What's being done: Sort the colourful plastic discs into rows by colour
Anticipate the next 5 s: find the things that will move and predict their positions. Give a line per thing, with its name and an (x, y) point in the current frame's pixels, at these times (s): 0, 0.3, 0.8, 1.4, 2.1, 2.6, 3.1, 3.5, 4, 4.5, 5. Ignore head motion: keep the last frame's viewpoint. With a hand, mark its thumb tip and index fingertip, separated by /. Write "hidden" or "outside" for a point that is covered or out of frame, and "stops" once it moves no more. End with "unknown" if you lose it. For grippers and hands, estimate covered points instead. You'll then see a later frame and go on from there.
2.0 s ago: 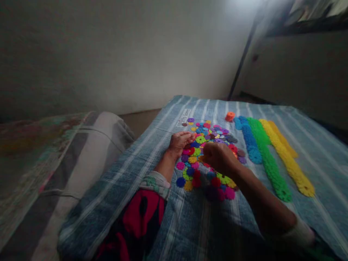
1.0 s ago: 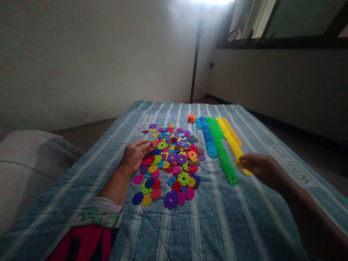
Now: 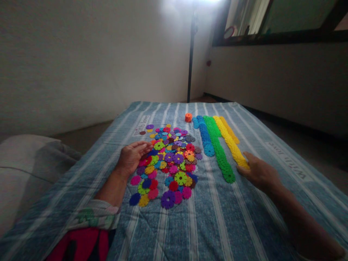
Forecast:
yellow plastic flower disc: (245, 169) (244, 169) (246, 172) (249, 178) stops
left hand: (148, 146)/(148, 145) (148, 147)/(148, 145) (149, 148)/(148, 147) (149, 148)/(148, 148) (150, 148)/(150, 148) (150, 149)/(150, 148) (161, 158)/(159, 148) (154, 157)/(157, 149) (160, 158)/(160, 156) (161, 157)/(161, 155) (152, 149)/(155, 153)
right hand: (238, 165)/(241, 157) (240, 165)/(240, 159) (229, 162)/(230, 158) (145, 185)/(147, 176) (165, 172)/(166, 176) (161, 177)/(163, 180) (166, 173)/(168, 175) (168, 166)/(168, 169) (167, 165)/(167, 167) (170, 161)/(169, 163) (175, 151)/(174, 158)

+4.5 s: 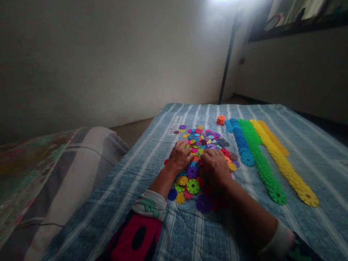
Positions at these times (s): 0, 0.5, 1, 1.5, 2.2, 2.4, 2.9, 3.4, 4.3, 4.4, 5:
yellow plastic flower disc: hidden (205, 153) (203, 152) (205, 150) (314, 196) (310, 196) (314, 204) stops
left hand: (194, 155)/(194, 153) (187, 146)/(189, 150) (198, 149)/(199, 154) (200, 148)/(200, 149) (195, 149)/(192, 152) (194, 150)/(191, 152) (192, 152)/(192, 153) (201, 160)/(200, 160) (198, 172)/(202, 174) (199, 174)/(202, 174) (203, 180)/(203, 176)
right hand: (204, 160)/(202, 162) (210, 150)/(208, 158) (209, 149)/(206, 156) (206, 150)/(205, 147) (321, 195)/(307, 189) (316, 194)/(302, 186) (249, 181)/(242, 182) (217, 177)/(218, 181) (211, 171)/(209, 172) (210, 171)/(209, 171) (213, 167)/(210, 169)

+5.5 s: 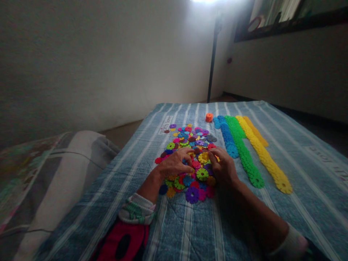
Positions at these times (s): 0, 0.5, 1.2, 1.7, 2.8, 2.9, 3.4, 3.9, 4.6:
golden yellow plastic flower disc: (206, 157) (201, 158) (207, 155) (270, 143) (267, 146) stops
golden yellow plastic flower disc: hidden hidden (211, 179) (211, 179) (211, 179) (211, 179) (211, 179) (211, 179) (220, 158)
left hand: (193, 172)/(191, 171) (197, 160)/(194, 160) (200, 158)/(198, 159) (179, 143)/(178, 146) (169, 143)/(169, 145) (169, 143)/(168, 145) (166, 143)/(167, 145) stops
right hand: (209, 154)/(207, 159) (203, 158)/(203, 165) (213, 154)/(211, 158) (268, 141)/(269, 143) (267, 147)/(268, 150) (268, 147)/(268, 151) (221, 173)/(221, 176) (212, 182)/(213, 183) (221, 160)/(219, 155)

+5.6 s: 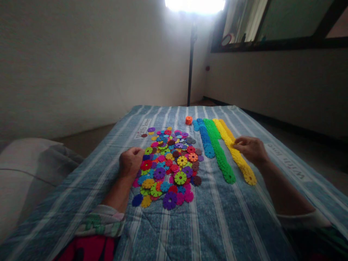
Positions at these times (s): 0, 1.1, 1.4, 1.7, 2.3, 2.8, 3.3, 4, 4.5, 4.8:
golden yellow plastic flower disc: (234, 146) (240, 148) stops
right hand: (232, 146)/(233, 146) (239, 148)/(238, 144) (242, 147)/(241, 144) (227, 151)/(224, 149) (187, 184)/(189, 184) (185, 175)/(186, 178) (186, 172)/(188, 173) (182, 165)/(183, 161) (188, 160)/(188, 164) (183, 165)/(186, 171)

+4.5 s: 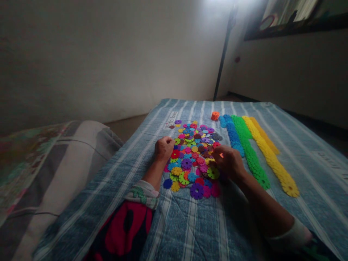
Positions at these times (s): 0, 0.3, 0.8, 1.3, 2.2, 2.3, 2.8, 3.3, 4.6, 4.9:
yellow plastic flower disc: (210, 159) (207, 157) (210, 161) (210, 159) (209, 155) (209, 154) (213, 151) (263, 160) (295, 187) (295, 187)
left hand: (173, 141)/(174, 143) (173, 141)/(174, 143) (202, 154)/(202, 155) (205, 161)/(206, 162) (205, 154)/(206, 156) (206, 153)/(206, 155) (211, 152)/(214, 151) (209, 152)/(210, 152) (209, 153)/(210, 153) (209, 155)/(211, 156)
right hand: (215, 153)/(214, 157) (210, 157)/(213, 163) (217, 157)/(217, 160) (214, 155)/(215, 158) (211, 155)/(210, 155) (211, 155)/(209, 155) (216, 152)/(213, 153) (264, 160)/(258, 159) (288, 176)/(279, 169) (252, 173)/(248, 173)

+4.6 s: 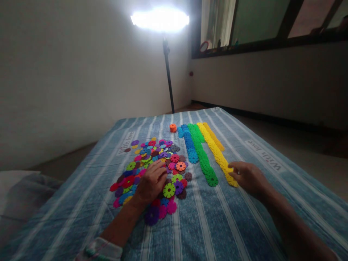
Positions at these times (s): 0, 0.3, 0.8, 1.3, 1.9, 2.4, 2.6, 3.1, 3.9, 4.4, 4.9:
left hand: (166, 173)/(168, 173) (166, 175)/(170, 175) (165, 176)/(168, 177) (170, 169)/(172, 162) (173, 167)/(178, 164) (172, 166)/(177, 166) (167, 163)/(171, 162) (165, 165)/(169, 163) (160, 166)/(163, 165) (157, 167)/(161, 166) (157, 163)/(159, 164)
right hand: (232, 172)/(226, 168) (205, 181)/(202, 181) (178, 188)/(175, 192) (175, 188)/(173, 193) (174, 187)/(173, 194) (174, 188)/(174, 195) stops

